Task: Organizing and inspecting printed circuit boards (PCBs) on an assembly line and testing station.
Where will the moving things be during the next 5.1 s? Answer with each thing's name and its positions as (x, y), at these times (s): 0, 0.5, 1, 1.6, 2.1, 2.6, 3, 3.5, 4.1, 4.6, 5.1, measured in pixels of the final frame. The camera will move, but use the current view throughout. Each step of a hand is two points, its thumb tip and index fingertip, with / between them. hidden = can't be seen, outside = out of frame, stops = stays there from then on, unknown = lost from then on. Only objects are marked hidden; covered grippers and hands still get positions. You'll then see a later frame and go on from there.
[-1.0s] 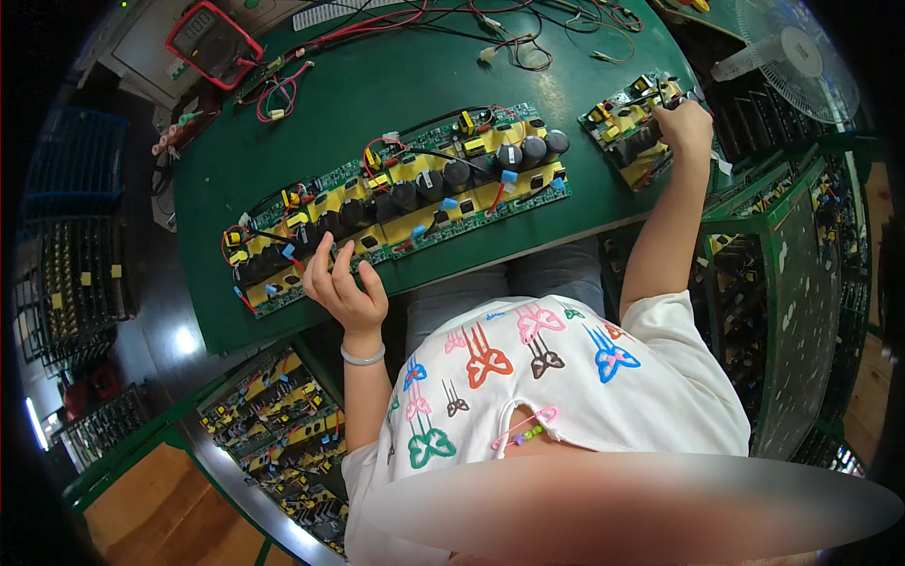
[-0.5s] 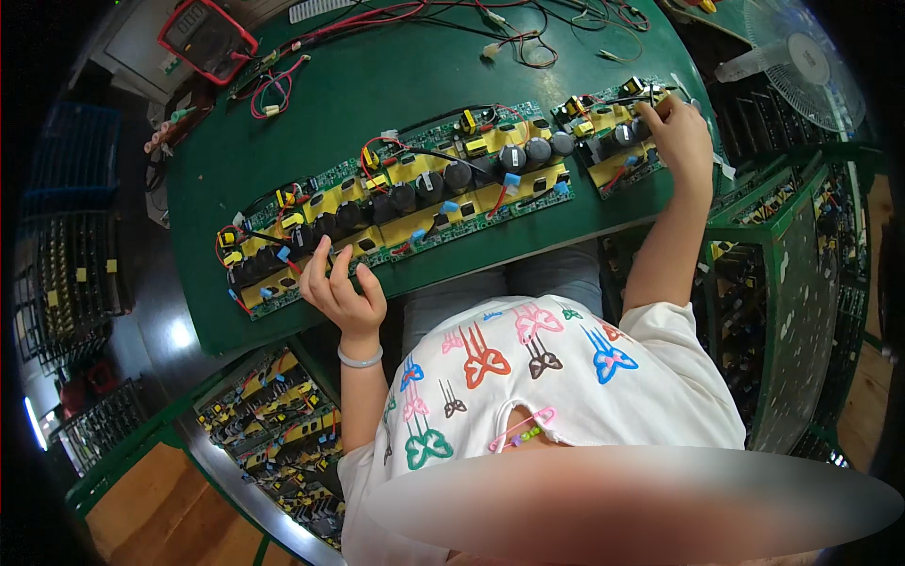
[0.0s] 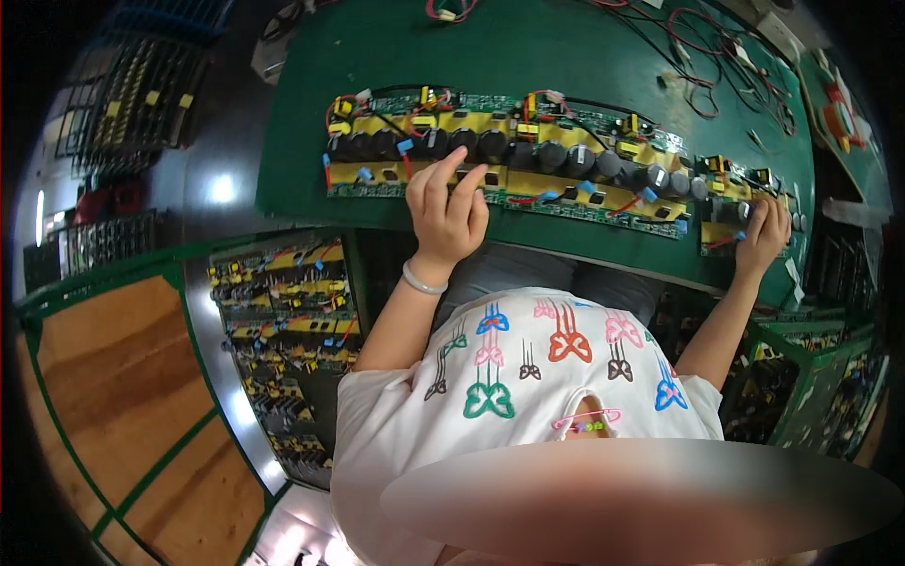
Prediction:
green and yellow circuit board with black capacitors: (747, 209) (741, 200) (739, 203) (735, 203) (733, 184) (792, 181) (565, 153) (395, 219) (330, 410) (351, 406) (336, 400)
left hand: (474, 191)/(480, 167) (467, 191)/(472, 169) (465, 191)/(471, 169) (465, 189)/(470, 166) (482, 183)/(492, 163) (471, 227)/(473, 204) (521, 302)/(515, 200) (447, 320)/(405, 260) (389, 403)/(351, 399) (382, 396)/(361, 398) (365, 387)/(345, 390)
right hand: (763, 204)/(760, 198) (751, 180)/(746, 186) (748, 194)/(750, 186) (735, 212)/(750, 187) (752, 203)/(756, 172) (792, 221)/(803, 186) (645, 205)/(594, 168) (428, 250)/(379, 258) (337, 393)/(314, 420) (390, 319)/(360, 321) (413, 305)/(381, 301)

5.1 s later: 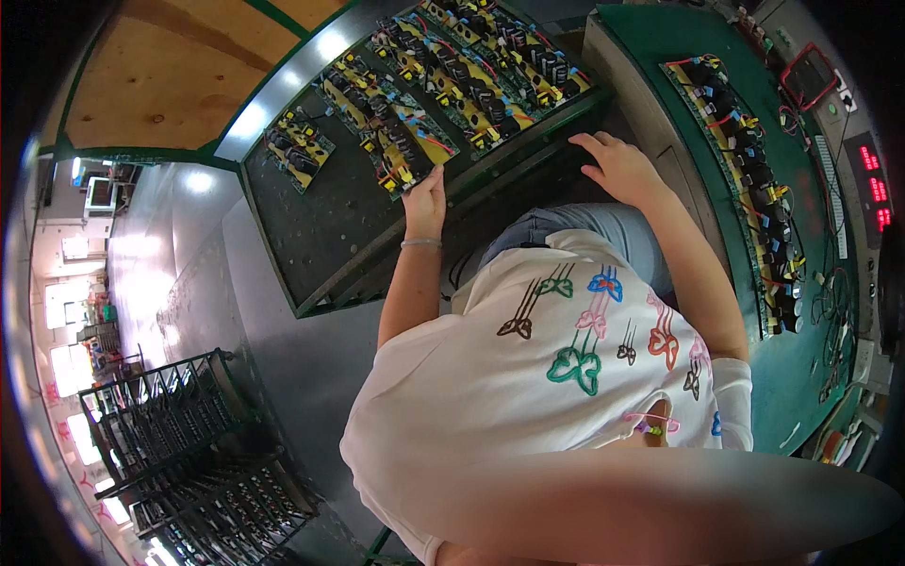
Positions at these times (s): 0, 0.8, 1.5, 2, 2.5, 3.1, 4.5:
green and yellow circuit board with black capacitors: (404, 144) (407, 147) (417, 152) (424, 157) (416, 146) (401, 144) (468, 153)
left hand: (434, 169)/(414, 152) (427, 168)/(424, 158) (427, 180)/(428, 179) (383, 122)/(367, 106) (431, 165)/(411, 139) (411, 153)/(392, 135) (545, 91)/(556, 70)
right hand: (587, 170)/(576, 139) (594, 202)/(589, 183) (591, 211)/(585, 193) (605, 226)/(601, 213) (607, 226)/(607, 216) (611, 228)/(609, 218) (647, 268)/(642, 251)

